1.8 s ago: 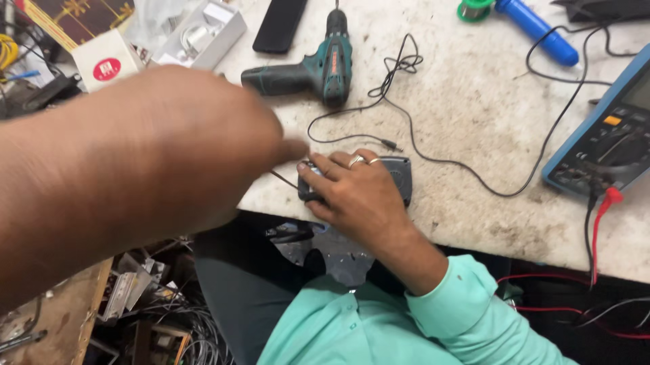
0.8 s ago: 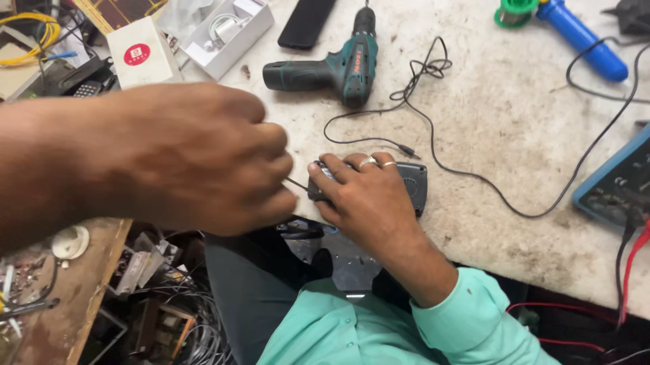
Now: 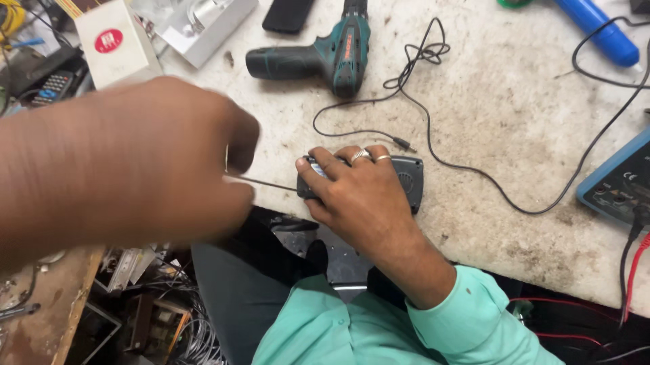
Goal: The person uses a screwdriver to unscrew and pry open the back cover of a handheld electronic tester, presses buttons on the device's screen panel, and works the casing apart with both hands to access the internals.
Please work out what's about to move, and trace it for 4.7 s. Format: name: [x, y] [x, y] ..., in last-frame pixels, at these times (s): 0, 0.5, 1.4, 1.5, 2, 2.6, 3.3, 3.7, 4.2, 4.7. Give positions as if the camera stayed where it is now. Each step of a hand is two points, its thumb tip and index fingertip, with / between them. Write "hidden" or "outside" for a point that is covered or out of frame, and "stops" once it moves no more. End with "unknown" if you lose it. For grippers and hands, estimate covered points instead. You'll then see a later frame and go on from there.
black handheld tester with orange buttons: [361, 182] [360, 180] [361, 176] [360, 176] [374, 171] [480, 179] [463, 201] [457, 206] [459, 210] [514, 227]
long screwdriver with yellow handle: [242, 178] [270, 182] [246, 175] [245, 172] [259, 177] [331, 231] [329, 256] [329, 258] [326, 255] [302, 203]
left hand: [200, 192]/[198, 176] [216, 191]/[225, 176] [217, 177]/[205, 183] [207, 189]/[205, 178] [208, 214]/[214, 187] [297, 247]/[298, 247] [293, 274]/[296, 265] [296, 274]/[294, 267] [293, 270]/[289, 255] [275, 222]/[271, 207]
right hand: [308, 201]/[300, 160] [311, 199]/[303, 161] [314, 196]/[302, 156] [315, 197]/[303, 159] [326, 185]/[324, 113] [439, 156]/[491, 133] [423, 177]/[454, 157] [418, 180]/[446, 161] [418, 184]/[442, 165] [524, 262]/[584, 217]

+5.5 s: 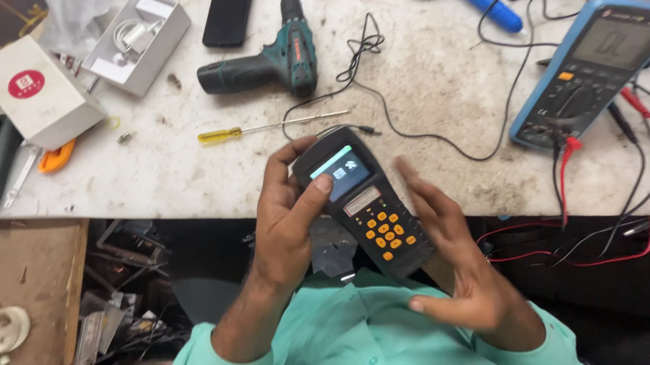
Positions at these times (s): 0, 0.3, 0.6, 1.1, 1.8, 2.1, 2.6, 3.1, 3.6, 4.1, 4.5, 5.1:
black handheld tester with orange buttons: [364, 203] [377, 208] [386, 192] [376, 183] [367, 139] [372, 138] stops
left hand: [323, 177]/[315, 140] [337, 181]/[333, 135] [344, 191]/[342, 147] [350, 194]/[337, 145] [346, 153]/[345, 119] [356, 183]/[344, 117] [361, 188]/[346, 119] stops
right hand: [403, 286]/[409, 201] [385, 256]/[375, 193] [393, 242]/[384, 178] [393, 215]/[375, 173] [383, 174]/[370, 131] [383, 177]/[375, 128] [388, 185]/[375, 125] [389, 186]/[375, 123] [389, 189]/[375, 121] [392, 195]/[373, 120] [396, 198]/[373, 121] [388, 200]/[378, 121]

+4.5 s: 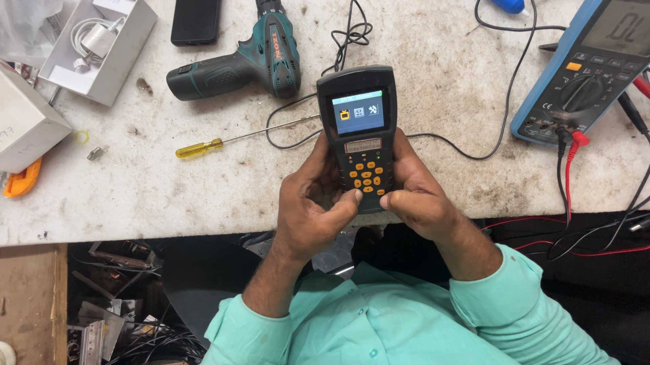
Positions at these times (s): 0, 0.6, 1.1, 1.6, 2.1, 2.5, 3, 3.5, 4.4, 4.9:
black handheld tester with orange buttons: [362, 142] [365, 140] [366, 142] [375, 144] [380, 141] [380, 141] [410, 138] [435, 122] [432, 126] [430, 128]
long screwdriver with yellow handle: [252, 133] [252, 133] [252, 133] [252, 133] [252, 133] [252, 133] [258, 139] [269, 166] [301, 242] [302, 235]
left hand: [354, 194]/[333, 121] [357, 193]/[334, 120] [359, 194]/[336, 123] [351, 205]/[342, 132] [348, 200]/[345, 138] [348, 203]/[347, 143] [218, 161]/[207, 147] [204, 241]/[197, 230] [261, 271]/[280, 251] [283, 244]/[277, 238]
right hand: [394, 206]/[365, 122] [386, 207]/[371, 122] [383, 206]/[375, 120] [377, 201]/[374, 130] [379, 198]/[376, 130] [377, 196]/[373, 130] [417, 186]/[383, 138] [476, 141]/[379, 114] [465, 151]/[380, 119] [452, 164]/[383, 118]

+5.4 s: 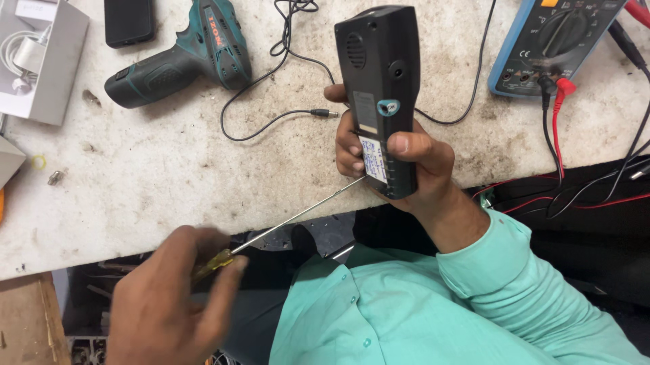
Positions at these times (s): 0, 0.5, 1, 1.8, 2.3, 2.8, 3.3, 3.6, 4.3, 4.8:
black handheld tester with orange buttons: [380, 103] [351, 94] [338, 122] [333, 111] [336, 105] [344, 106] [340, 116] [334, 120] [330, 119] [326, 123]
long screwdriver with yellow handle: [259, 237] [198, 183] [221, 158] [228, 147] [222, 141] stops
left hand: [242, 260]/[221, 237] [182, 221]/[174, 210] [206, 190]/[197, 182] [215, 182]/[205, 173] [261, 171]/[251, 157] [289, 164]/[280, 148] [289, 168]/[284, 150] [288, 167]/[284, 153] [321, 183]/[301, 113] [318, 185]/[294, 114]
right hand: [401, 144]/[333, 93] [356, 160]/[361, 62] [343, 165]/[333, 98] [336, 173]/[333, 90] [362, 174]/[335, 86] [367, 175]/[341, 90] [362, 163]/[342, 91] [357, 165]/[337, 97] [369, 181]/[336, 94] [358, 185]/[334, 100]

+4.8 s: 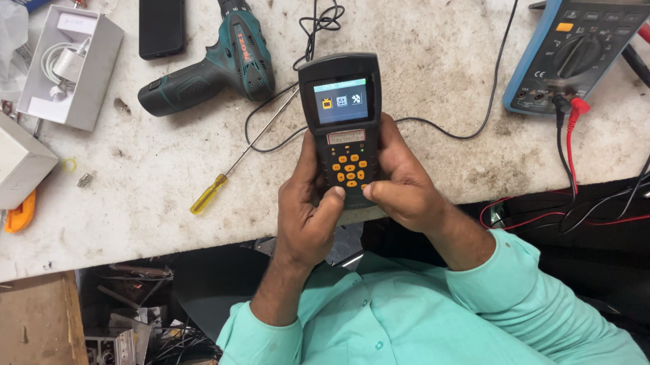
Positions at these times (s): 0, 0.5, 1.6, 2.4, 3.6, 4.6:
black handheld tester with orange buttons: [344, 134] [341, 135] [335, 144] [347, 133] [394, 125] [395, 142]
long screwdriver with yellow handle: [247, 150] [247, 150] [247, 150] [247, 150] [200, 179] [246, 238]
left hand: [334, 193]/[313, 125] [335, 195]/[311, 128] [334, 167]/[325, 134] [336, 193]/[313, 129] [165, 220]/[145, 221] [155, 311]/[157, 278]
right hand: [374, 194]/[353, 112] [371, 192]/[352, 113] [361, 190]/[347, 120] [371, 171]/[353, 111] [430, 146]/[354, 95] [455, 109]/[362, 99]

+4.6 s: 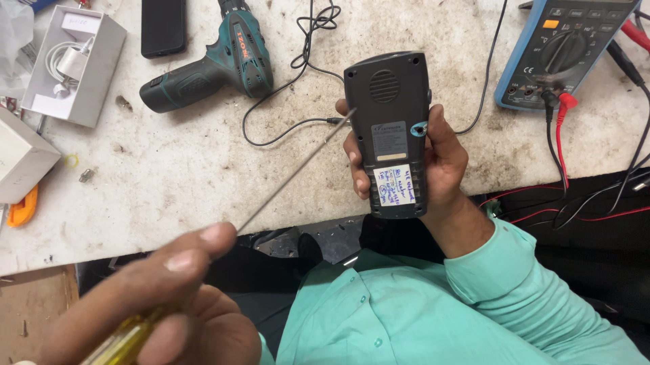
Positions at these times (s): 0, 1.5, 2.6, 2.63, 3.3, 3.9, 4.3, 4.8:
black handheld tester with orange buttons: [391, 136] [392, 146] [374, 157] [373, 157] [389, 114] [364, 119] [364, 116] [359, 92]
long screwdriver with yellow handle: [246, 223] [207, 159] [214, 184] [211, 184] [245, 109] [274, 117] stops
left hand: [159, 290]/[160, 260] [129, 173]/[111, 174] [125, 206]/[126, 189] [128, 213]/[128, 196] [231, 145]/[215, 141] [347, 185]/[346, 151] [349, 178]/[351, 153] [351, 153]/[353, 126]
right hand: [448, 103]/[359, 95] [436, 134]/[356, 129] [406, 154]/[347, 140] [406, 153]/[348, 139] [387, 137]/[378, 97] [381, 176]/[386, 66] [380, 177]/[392, 63] [386, 137]/[369, 48]

